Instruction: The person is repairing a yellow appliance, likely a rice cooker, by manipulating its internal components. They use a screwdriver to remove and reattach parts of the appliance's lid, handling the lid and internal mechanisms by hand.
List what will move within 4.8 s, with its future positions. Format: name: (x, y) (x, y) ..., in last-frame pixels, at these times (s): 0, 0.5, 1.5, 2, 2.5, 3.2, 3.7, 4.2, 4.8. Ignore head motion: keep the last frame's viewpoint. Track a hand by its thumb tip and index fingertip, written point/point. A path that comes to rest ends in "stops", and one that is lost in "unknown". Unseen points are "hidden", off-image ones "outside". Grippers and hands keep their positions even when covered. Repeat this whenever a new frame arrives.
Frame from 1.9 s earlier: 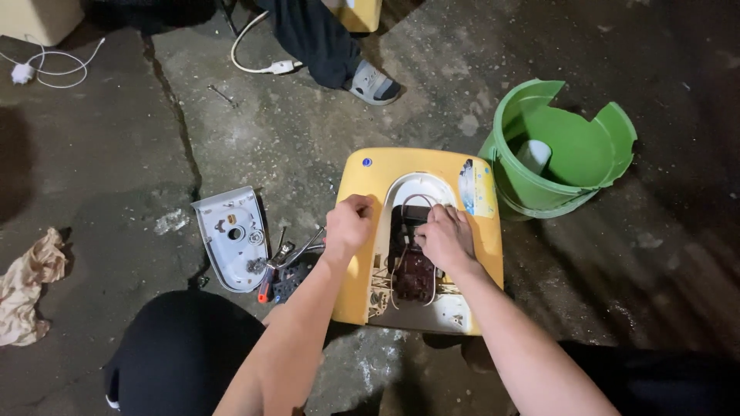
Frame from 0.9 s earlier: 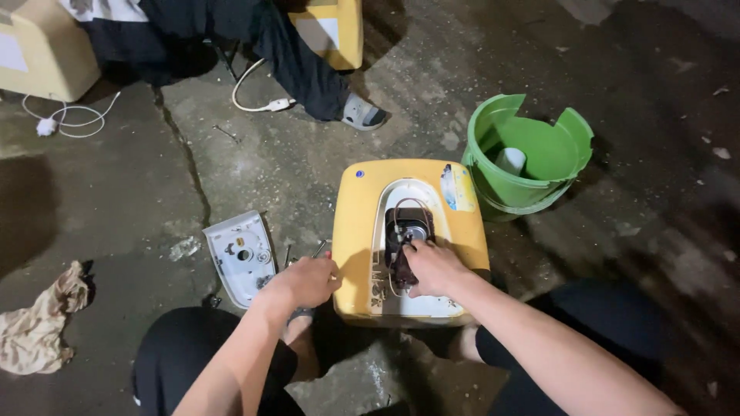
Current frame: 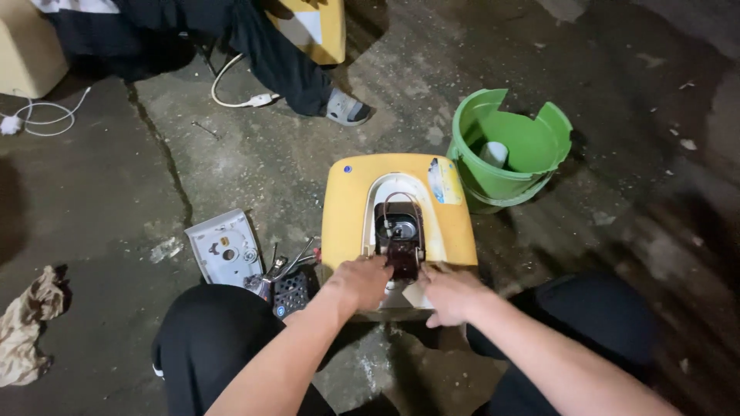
left hand: (381, 295)/(385, 275) (383, 311)/(384, 273) (385, 310)/(387, 275) (394, 304)/(385, 292) (379, 232)/(378, 208) (416, 225)/(425, 212) (406, 216)/(412, 213) (325, 160)/(322, 164) (215, 301)/(212, 307)
right hand: (428, 324)/(422, 277) (437, 319)/(430, 310) (433, 307)/(426, 297) (424, 269)/(424, 255) (451, 214)/(440, 184) (424, 220)/(432, 168) (419, 218)/(430, 168) (460, 187)/(468, 158) (468, 221)/(466, 175)

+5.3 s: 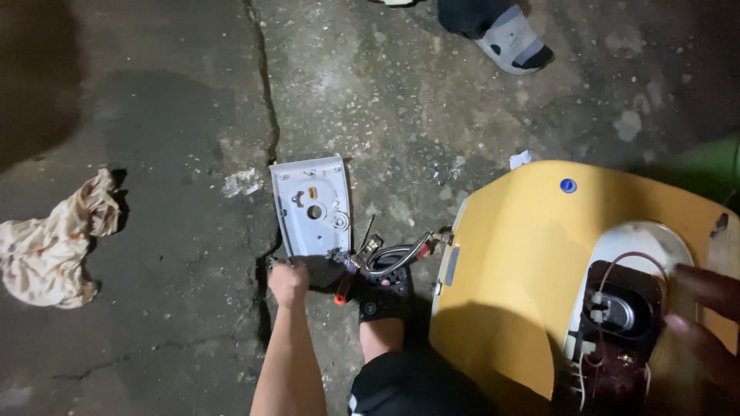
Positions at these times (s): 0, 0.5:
right hand: (681, 326)/(677, 276) (649, 338)/(649, 290)

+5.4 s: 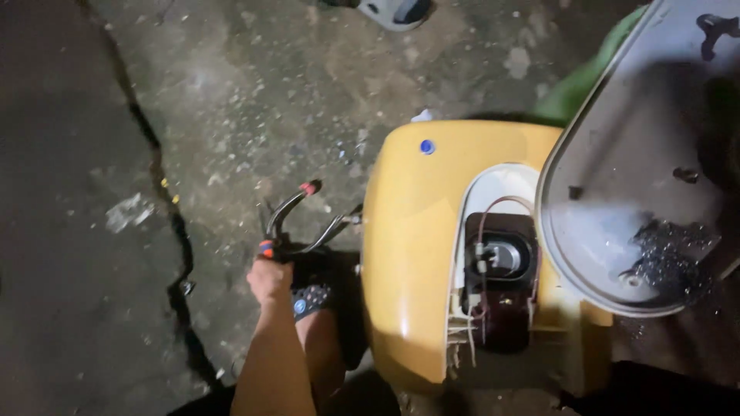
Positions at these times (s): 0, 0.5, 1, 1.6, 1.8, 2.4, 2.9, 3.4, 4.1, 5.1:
grey plastic cover: hidden hidden (671, 184) (573, 226) (565, 231) (429, 291) (601, 274) (596, 301) (628, 264) (495, 73)
blue and orange screwdriver: (267, 247) (246, 255) (205, 195) (461, 278) (475, 281) (435, 219) (464, 250) (470, 243) (506, 165) (283, 20)
metal bracket: hidden hidden hidden (525, 380) (541, 375) (506, 279) (498, 296) (497, 285) (496, 274) (477, 247)
steel wool scrubber: hidden hidden (607, 309) (549, 336) (551, 339) (454, 375) (618, 354) (618, 383) (632, 350) (545, 211)
round white plastic knob: hidden hidden (724, 216) (613, 239) (609, 242) (464, 282) (642, 277) (629, 302) (672, 269) (592, 42)
left hand: (284, 263)/(271, 264) (267, 271)/(253, 270) (154, 253)/(190, 243) (495, 402)/(469, 326) (514, 406)/(497, 313) (464, 297)/(438, 276) (435, 275)/(448, 252) (434, 241)/(446, 237) (523, 206)/(500, 201) (363, 121)/(338, 71)

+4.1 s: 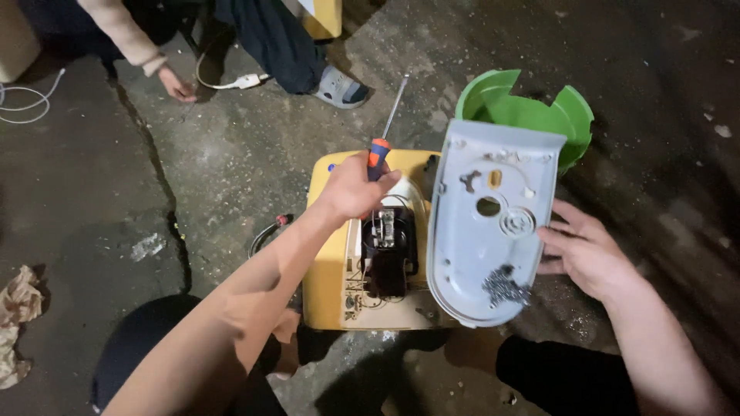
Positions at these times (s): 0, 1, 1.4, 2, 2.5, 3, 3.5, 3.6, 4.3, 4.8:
grey plastic cover: (490, 223) (325, 99) (320, 99) (317, 101) (325, 102) (333, 102) (420, 159) (427, 168) (462, 225) (471, 230)
blue and orange screwdriver: (377, 156) (231, 86) (223, 82) (223, 83) (230, 83) (239, 84) (320, 127) (329, 136) (383, 186) (389, 187)
metal bracket: (386, 228) (400, 230) (400, 227) (397, 231) (399, 236) (393, 237) hidden hidden hidden hidden
steel wool scrubber: (505, 287) (370, 163) (361, 162) (360, 167) (364, 171) (372, 174) (443, 249) (451, 264) (488, 240) (445, 253)
round white plastic knob: (517, 222) (359, 82) (350, 79) (349, 83) (357, 89) (366, 93) (455, 151) (466, 162) (486, 203) (501, 231)
left hand: (391, 179)/(382, 180) (270, 125)/(257, 104) (261, 118)/(245, 104) (261, 121)/(245, 105) (266, 121)/(252, 106) (278, 124)/(265, 102) (345, 166)/(339, 150) (355, 179)/(345, 163) (393, 230)/(393, 213) (398, 234)/(400, 214)
right hand: (541, 232)/(534, 204) (411, 240)/(413, 231) (414, 232)/(418, 216) (414, 243)/(418, 222) (410, 243)/(412, 222) (403, 239)/(412, 225) (480, 184)/(495, 155) (487, 212)/(522, 160) (494, 240)/(502, 222) (456, 241)/(456, 221)

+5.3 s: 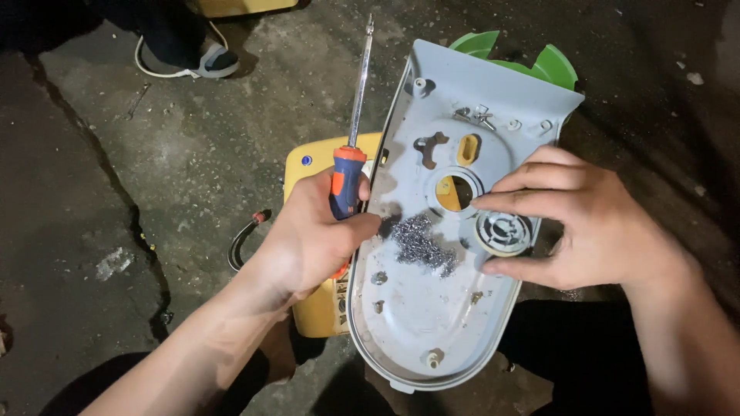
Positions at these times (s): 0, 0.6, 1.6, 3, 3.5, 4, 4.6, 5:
grey plastic cover: (453, 217) (455, 226) (427, 227) (399, 282) (400, 286) (405, 282) (437, 296) (439, 296)
blue and orange screwdriver: (346, 176) (348, 179) (305, 175) (270, 146) (275, 148) (278, 152) (325, 168) (329, 167)
steel wool scrubber: (422, 244) (421, 252) (366, 258) (340, 384) (349, 391) (376, 369) (411, 383) (410, 386)
round white plastic knob: (503, 230) (535, 195) (377, 305) hidden hidden (410, 400) hidden hidden
left hand: (369, 227)/(364, 207) (367, 232)/(364, 213) (331, 235)/(322, 209) (313, 200)/(290, 185) (317, 195)/(297, 193) (311, 201)/(301, 190) (347, 217)/(345, 208) (351, 217)/(349, 209)
right hand: (491, 268)/(482, 210) (511, 224)/(532, 185) (559, 164)/(498, 156) (471, 273)/(434, 221) (463, 267)/(441, 226) (458, 240)/(473, 168) (469, 220)/(410, 198) (449, 217)/(436, 197)

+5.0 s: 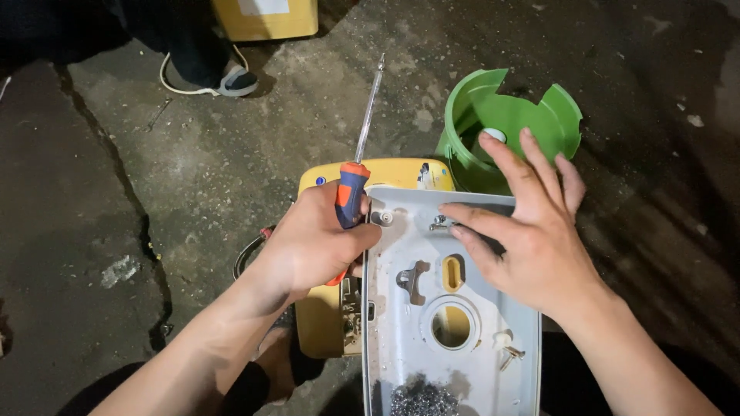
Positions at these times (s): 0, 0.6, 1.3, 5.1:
grey plastic cover: (451, 314) (445, 314) (447, 314) (445, 216)
blue and orange screwdriver: (350, 188) (348, 187) (346, 188) (173, 270)
steel wool scrubber: (423, 401) (417, 399) (417, 400) (425, 233)
left hand: (369, 236)/(367, 228) (367, 234)/(365, 223) (369, 232)/(360, 219) (200, 282)/(196, 294)
right hand: (460, 239)/(448, 220) (452, 234)/(455, 222) (481, 208)/(515, 181) (480, 114)/(453, 104)

